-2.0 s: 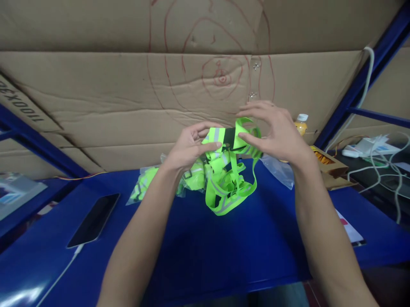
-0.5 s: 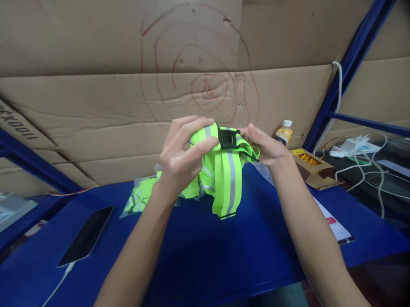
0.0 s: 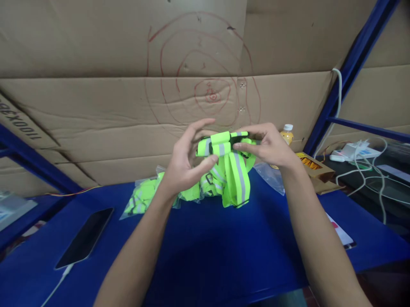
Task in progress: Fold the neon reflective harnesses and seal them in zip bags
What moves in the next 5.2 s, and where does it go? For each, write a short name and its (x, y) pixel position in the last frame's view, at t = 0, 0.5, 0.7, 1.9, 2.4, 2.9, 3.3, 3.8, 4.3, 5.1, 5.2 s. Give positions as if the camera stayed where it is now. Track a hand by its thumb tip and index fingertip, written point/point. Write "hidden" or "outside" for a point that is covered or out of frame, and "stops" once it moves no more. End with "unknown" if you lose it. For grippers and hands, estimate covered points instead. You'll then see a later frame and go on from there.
neon reflective harness: (227, 159) (213, 162) (210, 162) (217, 168) (218, 167) (219, 160) (209, 165) (226, 160) (226, 156) (203, 146) (205, 146)
left hand: (221, 158)/(218, 121) (209, 143)/(205, 144) (212, 153)/(204, 140) (220, 164)/(221, 145) (210, 132)/(212, 143) (207, 125)/(217, 136) (203, 125)/(210, 135) (228, 166)/(231, 147) (228, 165)/(222, 128) (209, 151)/(204, 136) (211, 154)/(203, 132)
right hand: (230, 150)/(228, 142) (223, 144)/(202, 139) (217, 163)/(202, 139) (219, 165)/(220, 153) (210, 162)/(205, 152) (215, 150)/(213, 140) (220, 149)/(201, 143) (224, 166)/(220, 154) (216, 159)/(224, 156) (208, 161)/(208, 133) (210, 164)/(212, 139)

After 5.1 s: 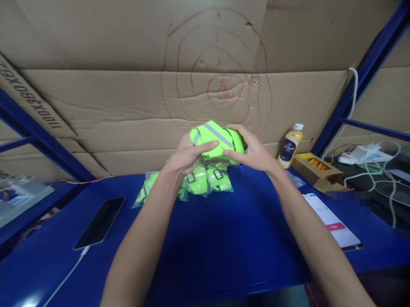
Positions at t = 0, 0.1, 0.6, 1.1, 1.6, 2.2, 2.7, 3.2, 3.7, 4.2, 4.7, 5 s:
neon reflective harness: (217, 142) (218, 141) (225, 135) (235, 137) (232, 133) (322, 104) (315, 113) (273, 135) (263, 136) (258, 149) (247, 146) (242, 143)
clear zip bag: (295, 180) (295, 180) (295, 180) (295, 180) (295, 180) (282, 178) (250, 169) (237, 162) (229, 159) (227, 171) (221, 173) (219, 173)
left hand: (223, 146)/(217, 131) (226, 148)/(217, 128) (229, 132)/(220, 126) (235, 143)/(229, 122) (224, 131)/(218, 118) (277, 164)/(269, 165) (266, 152)/(262, 150) (234, 143)/(237, 145) (243, 164)/(239, 139) (248, 172)/(238, 153) (246, 168)/(232, 151) (241, 174)/(233, 142)
right hand: (221, 156)/(222, 129) (223, 158)/(225, 135) (229, 142)/(222, 134) (234, 144)/(228, 126) (222, 146)/(224, 130) (307, 112)/(309, 100) (303, 119)/(307, 108) (271, 147)/(266, 133) (255, 150)/(260, 137) (256, 158)/(254, 149) (243, 159)/(246, 144) (235, 152)/(240, 137)

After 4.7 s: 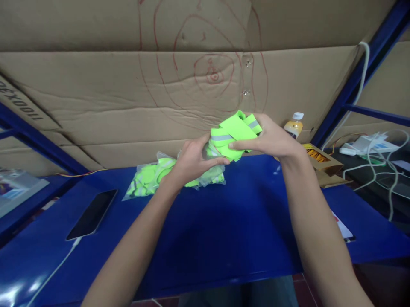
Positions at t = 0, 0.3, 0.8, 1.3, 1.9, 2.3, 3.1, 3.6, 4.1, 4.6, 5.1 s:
neon reflective harness: (233, 136) (227, 133) (226, 141) (232, 138) (229, 142) (223, 148) (220, 152) (219, 138) (215, 141) (205, 153) (202, 152)
clear zip bag: (210, 165) (207, 166) (202, 179) (207, 180) (208, 163) (207, 160) (211, 157) (213, 149) (209, 148) stops
left hand: (234, 161)/(221, 142) (228, 167)/(222, 132) (229, 166)/(226, 146) (234, 154)/(223, 144) (235, 158)/(227, 141) (235, 167)/(225, 138) (234, 167)/(221, 133) (239, 158)/(215, 131) (234, 163)/(218, 134) (222, 157)/(218, 140) (234, 156)/(217, 135)
right hand: (228, 151)/(233, 134) (218, 144)/(226, 126) (219, 156)/(227, 146) (224, 147)/(234, 135) (230, 151)/(231, 137) (217, 153)/(225, 148) (218, 148)/(220, 152) (218, 130)/(213, 121) (223, 143)/(220, 129) (213, 154)/(236, 162) (201, 161)/(221, 167)

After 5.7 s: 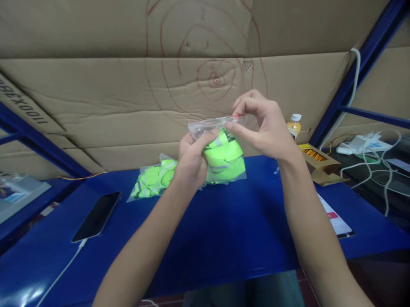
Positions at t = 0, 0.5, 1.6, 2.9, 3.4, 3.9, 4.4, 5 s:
neon reflective harness: (224, 153) (216, 153) (211, 156) (219, 162) (214, 161) (213, 161) (209, 161) (208, 162)
clear zip bag: (220, 148) (213, 148) (208, 152) (218, 157) (213, 157) (212, 156) (209, 156) (208, 159)
left hand: (224, 129)/(218, 127) (208, 118)/(206, 125) (202, 122)/(204, 132) (224, 132)/(220, 135) (222, 134)/(216, 138) (214, 132)/(210, 136) (209, 129)/(204, 133) (202, 134)/(201, 136)
right hand: (220, 126)/(235, 127) (216, 117)/(233, 120) (223, 123)/(231, 125) (218, 137)/(225, 141) (223, 140)/(225, 143) (226, 140)/(229, 142) (224, 140)/(231, 142) (219, 136)/(228, 126)

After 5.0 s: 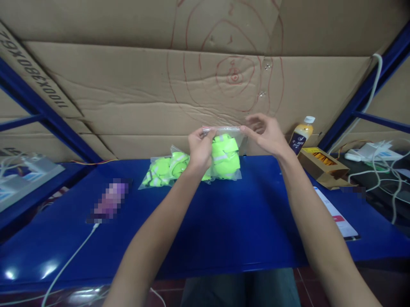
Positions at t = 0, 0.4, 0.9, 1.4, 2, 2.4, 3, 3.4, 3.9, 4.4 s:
neon reflective harness: (225, 156) (243, 167) (245, 163) (258, 161) (271, 161) (275, 161) (279, 164) stops
clear zip bag: (225, 153) (243, 165) (245, 162) (258, 160) (271, 160) (275, 160) (279, 164) stops
neon reflective harness: (157, 172) (157, 172) (157, 172) (157, 172) (157, 172) (157, 172) (176, 168) (199, 170) (215, 187) (219, 194)
clear zip bag: (156, 173) (156, 173) (156, 173) (156, 173) (156, 173) (156, 173) (176, 169) (199, 170) (216, 187) (221, 195)
bagged neon harness: (179, 163) (179, 163) (179, 165) (178, 163) (210, 163) (217, 161) stops
bagged neon harness: (206, 173) (206, 173) (202, 164) (202, 167) (232, 165) (240, 166) stops
bagged neon harness: (226, 173) (226, 173) (222, 167) (235, 165) (251, 163) (258, 164) stops
left hand: (217, 129)/(215, 131) (232, 137)/(232, 140) (216, 172)/(211, 156) (210, 167)/(199, 153) (238, 166)/(225, 153) (242, 157)/(231, 146) (200, 162)/(192, 154) (202, 164)/(190, 169) (215, 199)/(221, 172) (214, 182)/(218, 175)
right hand: (236, 132)/(243, 123) (240, 175)/(248, 150) (216, 175)/(227, 156) (236, 175)/(243, 160) (247, 172)/(258, 158) (257, 167)/(266, 154) (237, 178)/(242, 158) (227, 187)/(226, 168) (238, 177)/(236, 176) (231, 197)/(235, 201)

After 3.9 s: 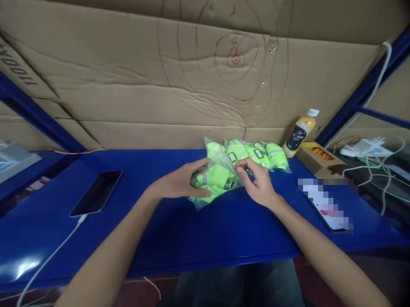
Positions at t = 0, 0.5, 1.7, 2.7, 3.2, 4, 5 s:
neon reflective harness: (213, 180) (219, 188) (223, 188) (217, 190) (212, 185) (230, 181) (259, 157)
clear zip bag: (215, 180) (220, 188) (226, 189) (217, 190) (214, 184) (226, 181) (179, 150)
left hand: (212, 193)/(218, 164) (212, 175)/(216, 168) (227, 189)/(228, 200) (221, 178)/(220, 188) unknown
right hand: (237, 170)/(235, 169) (230, 191)/(233, 195) (226, 194)/(230, 193) (232, 194)/(217, 184) (226, 190)/(216, 173) (233, 183)/(237, 181) (261, 151)/(264, 158)

